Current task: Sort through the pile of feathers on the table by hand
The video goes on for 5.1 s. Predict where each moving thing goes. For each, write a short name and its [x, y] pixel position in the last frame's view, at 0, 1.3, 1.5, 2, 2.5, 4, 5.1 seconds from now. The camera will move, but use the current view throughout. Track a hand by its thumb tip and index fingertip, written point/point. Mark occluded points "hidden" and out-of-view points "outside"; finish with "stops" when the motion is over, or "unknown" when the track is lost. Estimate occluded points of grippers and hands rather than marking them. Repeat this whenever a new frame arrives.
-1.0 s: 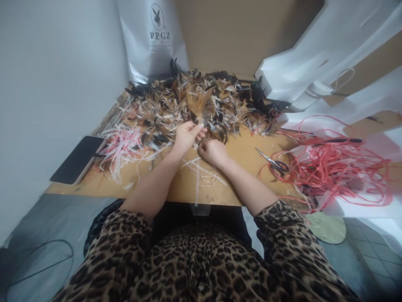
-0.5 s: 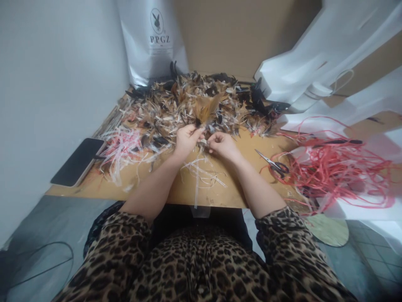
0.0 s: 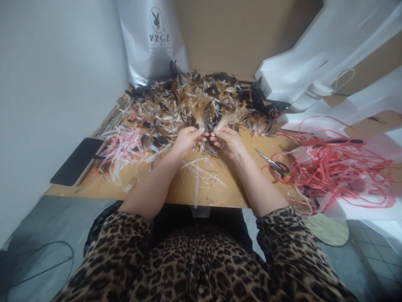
bunch of brown feathers: [202, 111] [208, 115] [209, 116] [217, 121] [216, 119] [202, 114] [209, 120]
left hand: [206, 129]/[203, 134] [210, 135]/[209, 138] [212, 136]/[208, 140] [212, 137]/[211, 141] [213, 136]/[212, 141] [204, 126]/[201, 128] [210, 137]/[206, 139]
right hand: [213, 133]/[215, 132] [213, 131]/[217, 134] [211, 132]/[215, 135] [211, 133]/[214, 136] [211, 133]/[215, 135] [209, 147]/[213, 145] [217, 137]/[220, 137]

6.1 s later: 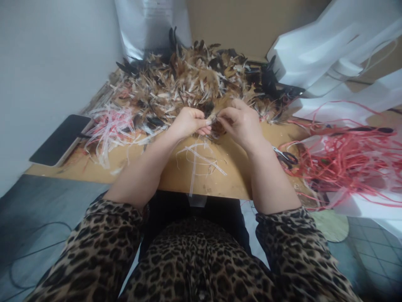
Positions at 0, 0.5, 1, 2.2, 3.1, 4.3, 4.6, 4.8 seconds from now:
bunch of brown feathers: [221, 107] [219, 121] [235, 111] [232, 101] [224, 94] [215, 100] [212, 96] [215, 97]
left hand: [216, 122]/[208, 125] [216, 141]/[210, 142] [223, 130]/[216, 132] [219, 121]/[217, 124] [216, 119]/[215, 121] [217, 120]/[216, 121] [218, 117]/[216, 120] [216, 116]/[213, 119]
right hand: [220, 116]/[217, 120] [214, 126]/[212, 129] unknown

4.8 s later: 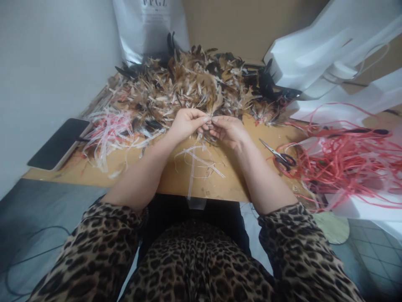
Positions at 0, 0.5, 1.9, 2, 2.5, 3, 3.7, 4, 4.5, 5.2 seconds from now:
bunch of brown feathers: [212, 101] [216, 107] [209, 100] [209, 100] [209, 101] [204, 99] [203, 97] [203, 96] [203, 100] [203, 100]
left hand: [213, 119]/[210, 122] [208, 126]/[210, 121] [207, 124]/[205, 121] [207, 126]/[205, 121] [208, 129]/[207, 124] [203, 124]/[209, 121] stops
right hand: [208, 118]/[211, 121] [207, 121]/[212, 125] [208, 128]/[209, 128] [208, 126]/[208, 126] [206, 124]/[204, 123] [208, 120]/[207, 121] [205, 122]/[209, 124] [207, 125]/[208, 126] stops

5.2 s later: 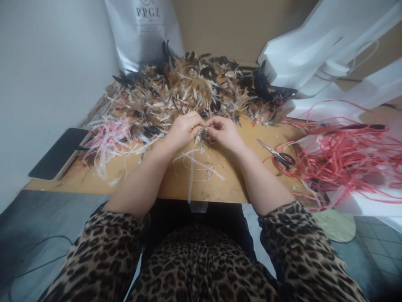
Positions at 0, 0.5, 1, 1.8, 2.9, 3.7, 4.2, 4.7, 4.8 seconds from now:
right hand: [204, 130]/[205, 129] [208, 127]/[204, 124] [207, 127]/[202, 126] [208, 128]/[204, 126] [208, 125]/[208, 123] [215, 123]/[213, 124] [218, 121]/[217, 122] [215, 116]/[218, 119] [214, 114]/[218, 118]

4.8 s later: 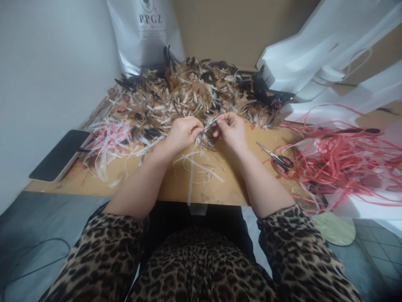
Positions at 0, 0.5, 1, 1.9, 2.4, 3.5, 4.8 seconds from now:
bunch of brown feathers: [199, 107] [202, 102] [203, 102] [205, 104] [206, 104] [203, 102] [204, 100]
left hand: [200, 129]/[202, 132] [210, 122]/[203, 124] [206, 126]/[198, 123] [208, 128]/[202, 124] [212, 128]/[202, 126] [212, 129]/[203, 127] [206, 121]/[201, 124]
right hand: [213, 117]/[218, 121] [217, 113]/[218, 117] [206, 123]/[209, 123] [206, 122]/[209, 126] [208, 124]/[211, 127] [206, 122]/[210, 128] [201, 125]/[205, 130]

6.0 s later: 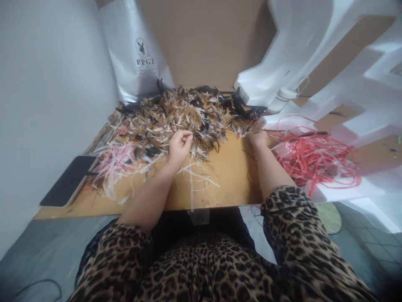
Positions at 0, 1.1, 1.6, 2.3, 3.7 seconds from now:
bunch of brown feathers: [254, 128] [236, 131] stops
small tan feather tuft: hidden [196, 146] [201, 142] [200, 134] [198, 129]
left hand: [191, 137]/[192, 135] [191, 136]/[192, 135] [197, 144]/[195, 144] [193, 143]/[193, 141] [201, 144]/[200, 144]
right hand: [250, 134]/[248, 136] [194, 153]/[190, 153] [200, 145]/[196, 146] [202, 141]/[201, 141] [198, 138]/[205, 141]

